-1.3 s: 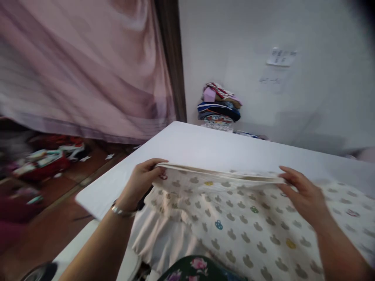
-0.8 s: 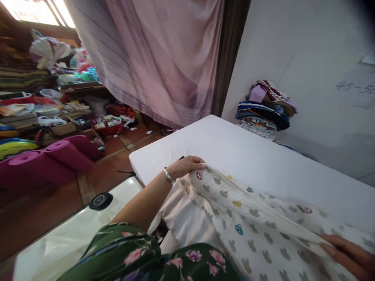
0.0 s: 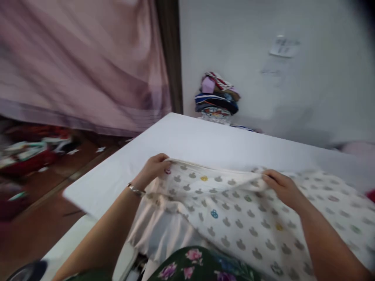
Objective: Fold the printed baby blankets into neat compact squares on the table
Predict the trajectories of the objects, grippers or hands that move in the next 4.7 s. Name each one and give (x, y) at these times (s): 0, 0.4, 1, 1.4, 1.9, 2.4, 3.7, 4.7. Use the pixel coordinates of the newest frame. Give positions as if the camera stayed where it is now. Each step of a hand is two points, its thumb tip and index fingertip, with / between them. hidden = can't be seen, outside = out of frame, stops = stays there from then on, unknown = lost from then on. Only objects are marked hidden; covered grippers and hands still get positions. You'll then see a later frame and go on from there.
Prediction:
cream mushroom-print baby blanket: (255, 215) (263, 218) (269, 225) (272, 225) (267, 220) (272, 219) (256, 218) (266, 226)
left hand: (171, 163)/(171, 164) (177, 160)/(175, 159) (238, 185)/(239, 171) (238, 172)/(232, 175) (233, 165)/(226, 169) (227, 167)/(224, 170) (223, 195)/(221, 196) (221, 183)/(219, 182)
right hand: (265, 178)/(262, 181) (263, 174)/(261, 179) (237, 175)/(236, 178) (248, 177)/(244, 168) (289, 190)/(284, 186) (307, 191)/(304, 194) (286, 201)/(283, 203) (333, 229)/(322, 226)

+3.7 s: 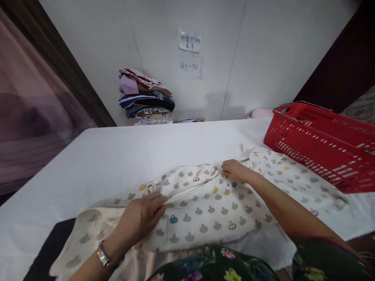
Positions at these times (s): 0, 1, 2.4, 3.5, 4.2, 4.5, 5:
cream mushroom-print baby blanket: (205, 203) (208, 208) (208, 211) (194, 198) (192, 198) (192, 199) (203, 205)
left hand: (166, 205)/(167, 205) (159, 195)/(160, 193) (137, 191)/(140, 180) (193, 217)/(191, 221) (192, 219)/(191, 224) (191, 220)/(190, 225) (191, 193)/(183, 202)
right hand: (224, 173)/(223, 175) (245, 180)/(241, 180) (213, 181)/(214, 185) (253, 174)/(249, 172) (242, 159)/(240, 160) (243, 161)/(240, 160) (290, 137)/(288, 135)

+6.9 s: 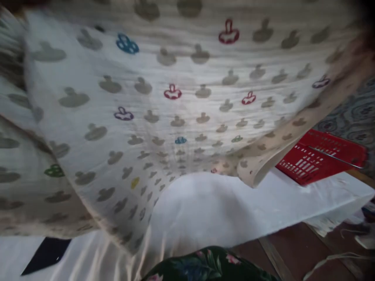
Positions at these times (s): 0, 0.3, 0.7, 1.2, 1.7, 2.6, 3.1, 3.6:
cream mushroom-print baby blanket: hidden (151, 158) (164, 90) (186, 150) (185, 161) (199, 161) (183, 164) (162, 166)

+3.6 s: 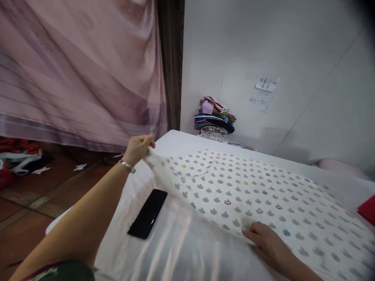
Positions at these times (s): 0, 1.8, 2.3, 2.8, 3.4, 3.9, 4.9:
cream mushroom-print baby blanket: (258, 199) (243, 188) (245, 189) (239, 184) (234, 180) (228, 178) (228, 179)

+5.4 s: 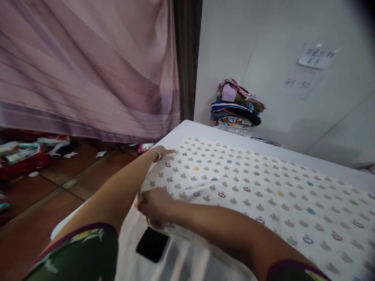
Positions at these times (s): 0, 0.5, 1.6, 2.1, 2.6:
cream mushroom-print baby blanket: (272, 201) (278, 207) (283, 225) (287, 220) (288, 220)
left hand: (175, 151)/(167, 154) (146, 178)/(142, 185) (137, 195)/(144, 197) (134, 190)/(137, 188) (134, 197)/(133, 192)
right hand: (137, 205)/(142, 207) (139, 194)/(142, 196) (237, 268)/(229, 256) (240, 278)/outside (209, 271)/(205, 252)

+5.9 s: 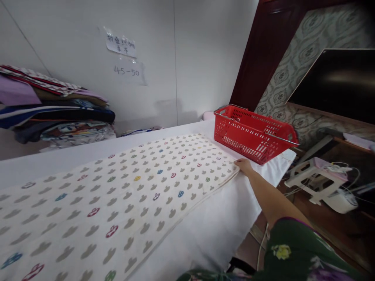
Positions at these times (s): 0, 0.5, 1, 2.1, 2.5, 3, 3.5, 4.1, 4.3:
cream mushroom-print baby blanket: (117, 195) (117, 201) (102, 215) (107, 223) (106, 219) (120, 217) (143, 203) (135, 208) (135, 207)
right hand: (234, 163)/(235, 163) (236, 163)/(236, 162) (220, 187)/(216, 187) (214, 198)/(208, 198) (218, 197)/(213, 198) (213, 205)/(205, 206) (211, 212)/(202, 214) (194, 235)/(185, 236) (180, 243)/(172, 245)

